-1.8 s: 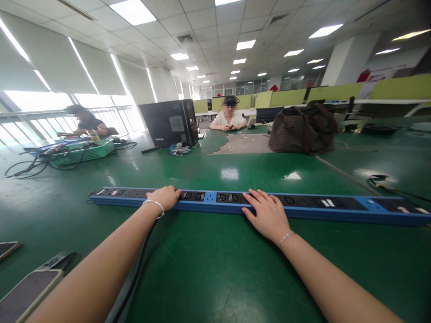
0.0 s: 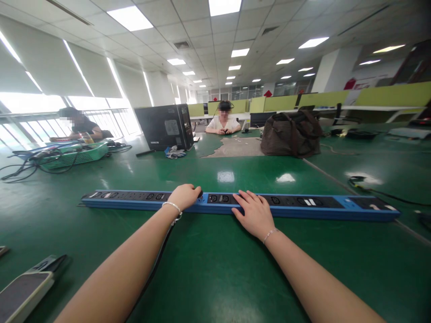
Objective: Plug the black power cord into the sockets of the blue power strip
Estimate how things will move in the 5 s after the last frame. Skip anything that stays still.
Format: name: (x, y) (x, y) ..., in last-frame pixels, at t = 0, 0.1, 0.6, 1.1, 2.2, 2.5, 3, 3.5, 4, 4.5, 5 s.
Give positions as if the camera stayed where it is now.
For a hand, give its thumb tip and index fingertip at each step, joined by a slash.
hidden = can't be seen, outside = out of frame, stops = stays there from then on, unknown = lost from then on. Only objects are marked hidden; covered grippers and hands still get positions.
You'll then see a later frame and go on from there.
black power cord with plug: (160, 255) (162, 255) hidden hidden hidden (175, 235) (175, 247) (178, 246) (176, 250) (177, 247) (179, 245)
left hand: (200, 189)/(196, 198) (201, 189)/(197, 197) (203, 191)/(197, 195) (205, 191)/(198, 198) (207, 192)/(200, 198) (209, 190)/(199, 201) (195, 198)/(199, 193) (197, 205)/(199, 194) (197, 205)/(200, 194) (198, 203)/(199, 194) (201, 207)/(199, 194)

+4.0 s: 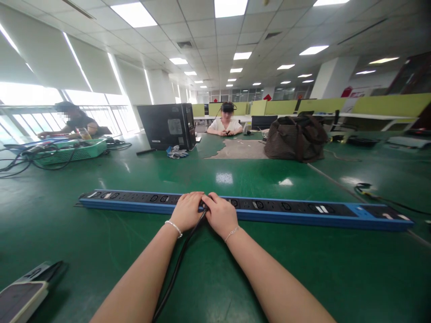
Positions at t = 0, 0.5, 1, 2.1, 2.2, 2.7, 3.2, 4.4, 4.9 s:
black power cord with plug: (181, 257) (182, 254) (186, 252) (258, 258) (256, 258) (248, 258) stops
left hand: (202, 208)/(205, 197) (205, 206)/(205, 197) (207, 210)/(205, 197) (208, 211)/(204, 197) (208, 211)/(205, 197) (208, 211)/(205, 197) (208, 211)/(205, 198) (239, 213)/(230, 197) (238, 213)/(230, 197)
right hand: (207, 207)/(201, 198) (207, 205)/(202, 196) (224, 193)/(223, 187) (250, 200)/(248, 191) (250, 200)/(248, 191) (245, 202)/(244, 196) stops

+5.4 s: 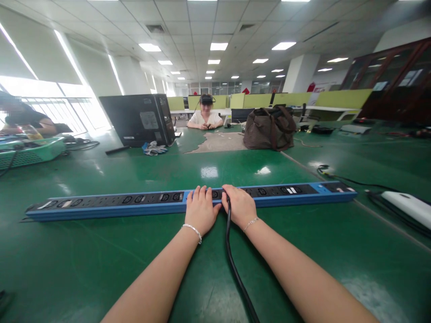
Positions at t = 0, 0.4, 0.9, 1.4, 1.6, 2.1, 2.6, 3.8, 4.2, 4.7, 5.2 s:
black power cord with plug: (228, 249) (229, 248) (230, 251) (242, 249) (262, 249) (314, 252) (304, 257) (293, 257) (293, 256) stops
right hand: (224, 194)/(221, 188) (224, 193)/(222, 188) (225, 191)/(223, 187) (241, 181)/(236, 175) (255, 178)/(252, 172) (288, 178)/(283, 178) (280, 185)/(275, 183) (276, 189)/(271, 187) stops

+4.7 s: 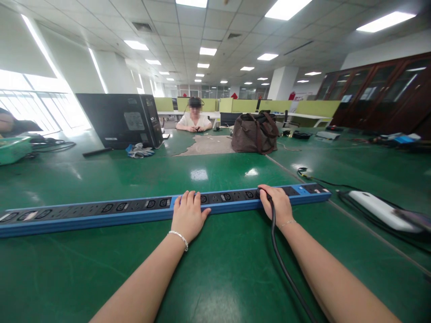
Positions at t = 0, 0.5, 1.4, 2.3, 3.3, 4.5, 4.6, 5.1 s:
black power cord with plug: (276, 251) (278, 251) (279, 255) (318, 252) (332, 257) (328, 255) (323, 254) (321, 255)
right hand: (262, 192)/(258, 188) (262, 192)/(258, 188) (260, 192)/(258, 187) (295, 174)/(287, 174) (296, 184)/(293, 181) (293, 186)/(289, 183) (292, 187)/(288, 184) (292, 191)/(288, 184)

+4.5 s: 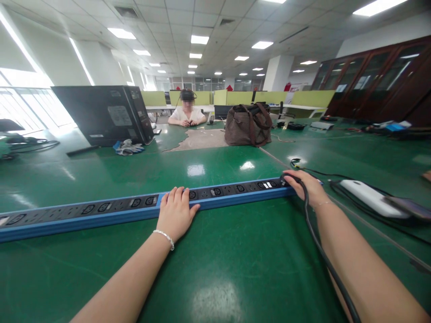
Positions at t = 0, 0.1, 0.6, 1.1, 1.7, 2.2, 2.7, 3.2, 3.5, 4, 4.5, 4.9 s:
black power cord with plug: (317, 244) (313, 244) (311, 245) (315, 248) (315, 247) (317, 247) (316, 245) (315, 244) (316, 244) (322, 243) (336, 243) (333, 244)
right hand: (284, 177)/(281, 175) (283, 178)/(280, 175) (284, 182)/(280, 176) (296, 180)/(291, 173) (284, 179)/(286, 182) (286, 179)/(287, 182) (283, 181)/(291, 181) (283, 180)/(291, 186) (284, 179)/(291, 186) (296, 176)/(296, 183) (301, 173)/(306, 180) (298, 177)/(302, 183)

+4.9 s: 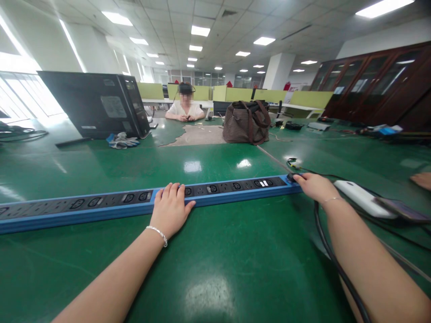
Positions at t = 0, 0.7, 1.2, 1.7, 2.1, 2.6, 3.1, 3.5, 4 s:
black power cord with plug: (325, 242) (325, 244) (327, 246) (329, 251) (328, 252) (326, 247) (331, 246) (320, 245) (317, 245)
right hand: (294, 176)/(298, 182) (290, 178)/(294, 182) (288, 178)/(293, 183) (289, 177)/(293, 182) (290, 177)/(293, 184) (292, 174)/(295, 182) (308, 171)/(304, 179) (290, 173)/(289, 170) (284, 176)/(282, 174)

